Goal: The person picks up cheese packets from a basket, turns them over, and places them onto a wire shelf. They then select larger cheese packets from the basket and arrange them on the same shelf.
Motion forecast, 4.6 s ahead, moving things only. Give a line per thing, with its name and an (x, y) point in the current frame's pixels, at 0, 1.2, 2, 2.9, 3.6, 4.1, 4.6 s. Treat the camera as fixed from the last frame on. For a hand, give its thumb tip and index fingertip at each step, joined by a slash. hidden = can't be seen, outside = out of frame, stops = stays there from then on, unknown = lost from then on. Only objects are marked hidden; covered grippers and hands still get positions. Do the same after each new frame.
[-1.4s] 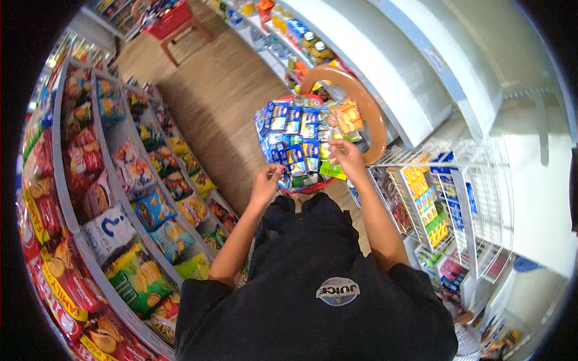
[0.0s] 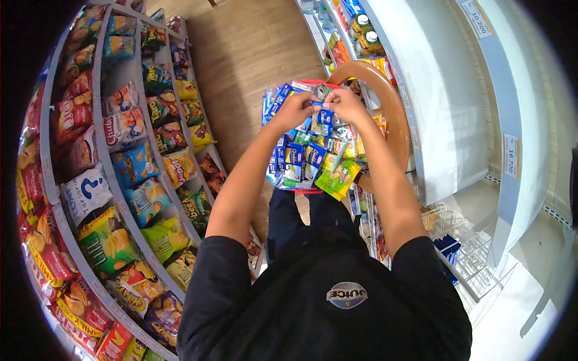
small blue cheddar cheese packets: (322, 117) (229, 186) (265, 236) (445, 329) (439, 326) stops
left hand: (319, 107)/(317, 102) (176, 174)/(208, 153) (214, 207)/(261, 199) (443, 330)/(454, 325) (439, 325)/(445, 317) (444, 329)/(449, 325) (442, 328)/(448, 321)
right hand: (323, 105)/(326, 102) (267, 160)/(259, 164) (325, 243)/(307, 229) (440, 335)/(448, 330) (434, 336)/(438, 327) stops

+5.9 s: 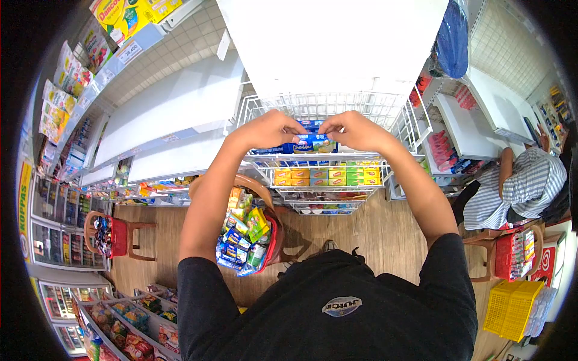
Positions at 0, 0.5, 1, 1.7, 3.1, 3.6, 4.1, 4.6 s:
left hand: (297, 140)/(304, 133) (298, 147)/(304, 140) (300, 150)/(305, 142) (303, 118)/(304, 114) (302, 130)/(306, 124) (294, 126)/(297, 124) (303, 124)/(306, 119) (312, 134)/(314, 119)
right hand: (331, 136)/(322, 130) (329, 149)/(321, 142) (330, 146)/(325, 140) (329, 148)/(324, 140) (325, 132)/(326, 123) (320, 127)/(329, 124) (316, 122)/(322, 126) (330, 136)/(320, 120)

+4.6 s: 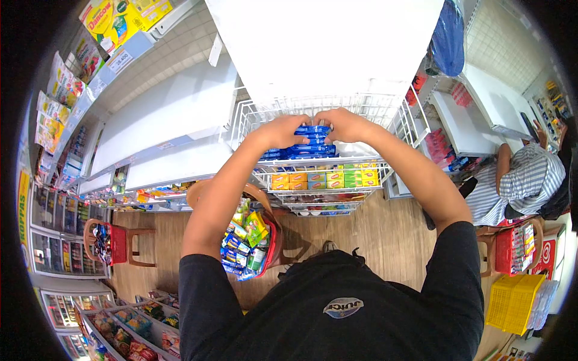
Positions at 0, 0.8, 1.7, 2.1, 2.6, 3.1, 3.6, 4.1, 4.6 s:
small blue cheddar cheese packets: (312, 135) (307, 138) (312, 144) (311, 144) (313, 145) (312, 147) stops
left hand: (309, 138)/(310, 123) (308, 148)/(314, 124) (306, 153)/(301, 145) (307, 149)/(303, 142) (307, 137)/(302, 140) (305, 146)/(301, 145) (304, 138)/(300, 143) (304, 139)/(307, 138) (303, 135)/(306, 133)
right hand: (326, 139)/(316, 123) (328, 154)/(319, 152) (325, 151)/(322, 139) (327, 150)/(326, 139) (325, 148)/(327, 136) (323, 155)/(315, 141) (321, 153)/(316, 147) (320, 143)/(317, 139) (318, 141)/(314, 125)

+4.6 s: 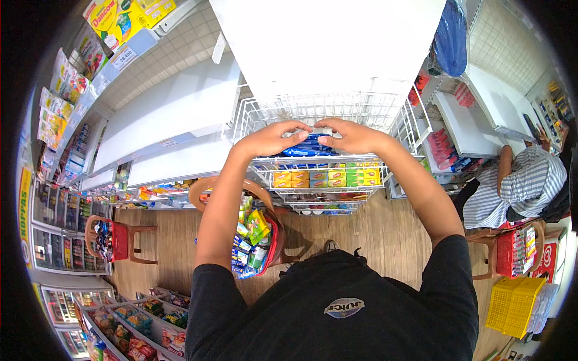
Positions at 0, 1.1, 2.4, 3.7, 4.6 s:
left hand: (305, 133)/(308, 131) (293, 146)/(296, 141) (299, 142)/(297, 140) (308, 132)/(307, 126) (248, 278)/(249, 275)
right hand: (320, 139)/(316, 124) (320, 144)/(319, 137) (323, 146)/(321, 142) (321, 134)/(320, 130) (246, 258)/(243, 255)

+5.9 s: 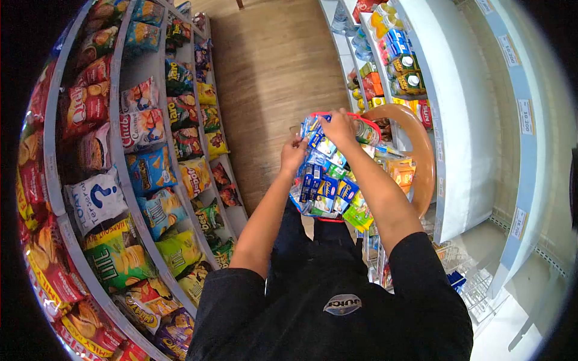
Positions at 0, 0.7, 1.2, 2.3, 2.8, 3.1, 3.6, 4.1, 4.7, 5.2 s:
large blue and yellow Kraft Cheddar box: (322, 146) (322, 158) (320, 205) (396, 288) outside outside (430, 347) (434, 347) (438, 346) (442, 355)
left hand: (306, 136)/(303, 138) (316, 168)/(314, 158) (284, 197)/(315, 191) (396, 265)/(404, 267) outside outside (431, 344)/(436, 341) (434, 339)/(434, 336) (435, 346)/(439, 343) (457, 357)/(460, 353)
right hand: (321, 116)/(332, 112) (323, 135)/(320, 129) (365, 191)/(338, 185) (422, 306)/(421, 289) outside outside (426, 350)/(431, 345) (425, 342)/(429, 336) (436, 344)/(440, 337) (450, 356)/(454, 352)

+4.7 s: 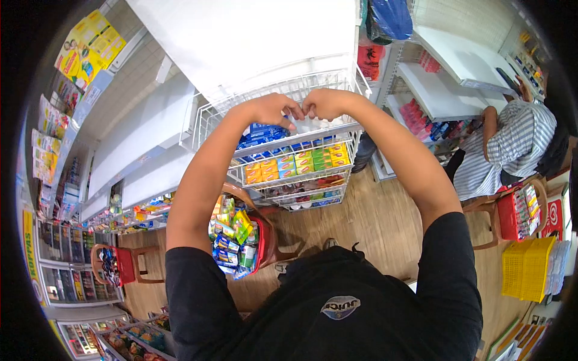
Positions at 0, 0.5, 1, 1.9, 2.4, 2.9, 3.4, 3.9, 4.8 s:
large blue and yellow Kraft Cheddar box: (289, 124) (257, 131) hidden hidden hidden hidden hidden hidden hidden
large blue and yellow Kraft Cheddar box: (226, 258) (226, 258) (226, 258) (226, 258) (223, 265) (217, 271) (203, 273) (180, 285) (192, 250)
left hand: (292, 128)/(302, 117) (243, 108)/(247, 103) (224, 267)/(229, 265) (226, 276)/(232, 269) (230, 273)/(233, 269) (223, 275)/(225, 274) (196, 291)/(203, 275) (171, 299)/(171, 285) (169, 260)/(176, 246)
right hand: (314, 116)/(307, 116) (274, 103)/(268, 103) (207, 245)/(206, 247) (212, 271)/(206, 267) (214, 271)/(208, 269) (205, 273)/(197, 273) (186, 278)/(183, 278) (157, 274)/(161, 278) (179, 228)/(182, 235)

